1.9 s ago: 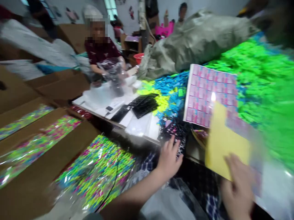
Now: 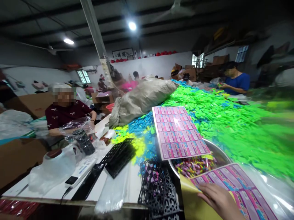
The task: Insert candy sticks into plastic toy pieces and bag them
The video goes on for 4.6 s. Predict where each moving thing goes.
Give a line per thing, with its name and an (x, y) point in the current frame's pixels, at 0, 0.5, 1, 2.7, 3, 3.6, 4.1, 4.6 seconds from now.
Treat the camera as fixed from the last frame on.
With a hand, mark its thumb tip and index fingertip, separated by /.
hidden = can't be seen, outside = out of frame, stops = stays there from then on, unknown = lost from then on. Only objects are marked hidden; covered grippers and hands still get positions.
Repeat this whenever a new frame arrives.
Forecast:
yellow backing sheet partly covered with pink labels: (223, 199) (233, 213) (228, 203) (222, 206) (225, 210) (228, 211) (228, 212) (223, 210)
right hand: (202, 197)/(200, 191) (205, 191)/(202, 183) (205, 197)/(204, 194) unknown

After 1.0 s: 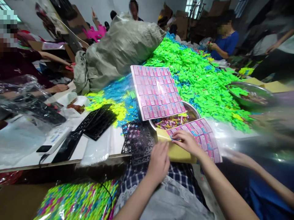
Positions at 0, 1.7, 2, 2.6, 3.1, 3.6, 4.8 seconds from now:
yellow backing sheet partly covered with pink labels: (188, 142) (184, 145) (185, 147) (187, 147) (186, 147) (183, 147) (180, 147)
left hand: (166, 157)/(170, 144) (169, 145)/(168, 134) (168, 142)/(168, 132) (171, 135)/(169, 126) (179, 133)/(179, 134) (167, 110)/(167, 109) (130, 150)/(132, 149)

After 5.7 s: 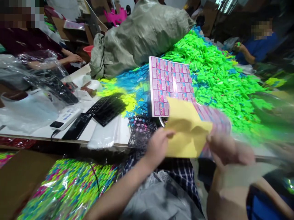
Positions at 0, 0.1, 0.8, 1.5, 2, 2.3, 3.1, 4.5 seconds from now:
yellow backing sheet partly covered with pink labels: (195, 127) (192, 101) (197, 120) stops
pink label sticker: hidden hidden (146, 138) (139, 126) (140, 127) (140, 127) (143, 128) (145, 127)
left hand: (168, 136)/(175, 133) (162, 112)/(167, 108) (140, 138)/(139, 143) (138, 127)/(136, 133) (138, 129)/(136, 133) (138, 130)/(136, 133) (138, 128)/(135, 133) (135, 142)/(140, 130)

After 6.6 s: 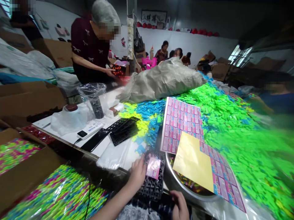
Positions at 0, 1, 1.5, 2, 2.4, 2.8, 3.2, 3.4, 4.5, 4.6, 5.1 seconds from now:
yellow backing sheet partly covered with pink labels: (207, 169) (207, 169) (207, 164) (206, 165) (210, 169) (200, 185) (190, 187) (198, 198) (193, 195) stops
black plastic stencil: (152, 175) (150, 166) (150, 166) (150, 166) hidden hidden hidden hidden hidden hidden hidden
black plastic stencil: (124, 130) (122, 129) (131, 138) (143, 149) (155, 161) (155, 158) (156, 164) stops
left hand: (145, 164)/(145, 155) (119, 129)/(119, 124) unknown
right hand: (175, 202)/(170, 194) (162, 186)/(162, 175) (182, 183)/(182, 167) (202, 182)/(202, 171) (210, 187)/(207, 182) (195, 212)/(190, 202) (194, 184)/(192, 171) (188, 182)/(188, 169) (191, 181)/(191, 177) (192, 180)/(191, 178) (200, 171)/(199, 173)

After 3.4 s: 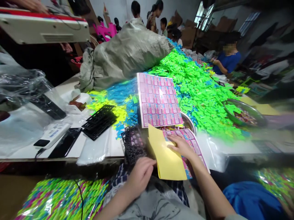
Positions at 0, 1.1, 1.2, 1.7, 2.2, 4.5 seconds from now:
pink label sticker: hidden (175, 139) (174, 139) (176, 137) (199, 123) (150, 151)
left hand: (151, 165)/(158, 163) (165, 156)/(168, 144) (165, 156)/(168, 143) (165, 156)/(168, 143) (169, 154)/(168, 142) (140, 140)/(143, 133)
right hand: (169, 145)/(167, 136) (171, 143)/(170, 141) (171, 143)/(170, 142) (177, 134)/(176, 135) (205, 117)/(203, 113) (157, 145)/(158, 142)

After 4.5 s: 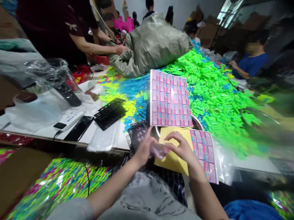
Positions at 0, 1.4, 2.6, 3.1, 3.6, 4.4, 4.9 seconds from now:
pink label sticker: (158, 150) (140, 138) (139, 137) (139, 137) (141, 136) (143, 135) (143, 135)
left hand: (149, 137)/(152, 130) (140, 145)/(139, 149) (138, 142)/(137, 147) (139, 141)/(136, 142) (141, 139)/(142, 132) (143, 139)/(142, 130) (184, 149)/(182, 136)
right hand: (166, 144)/(167, 142) (143, 130)/(145, 133) (143, 130)/(145, 132) (143, 131)/(146, 131) (144, 133)/(142, 127) (184, 128)/(179, 122) (183, 133)/(189, 128)

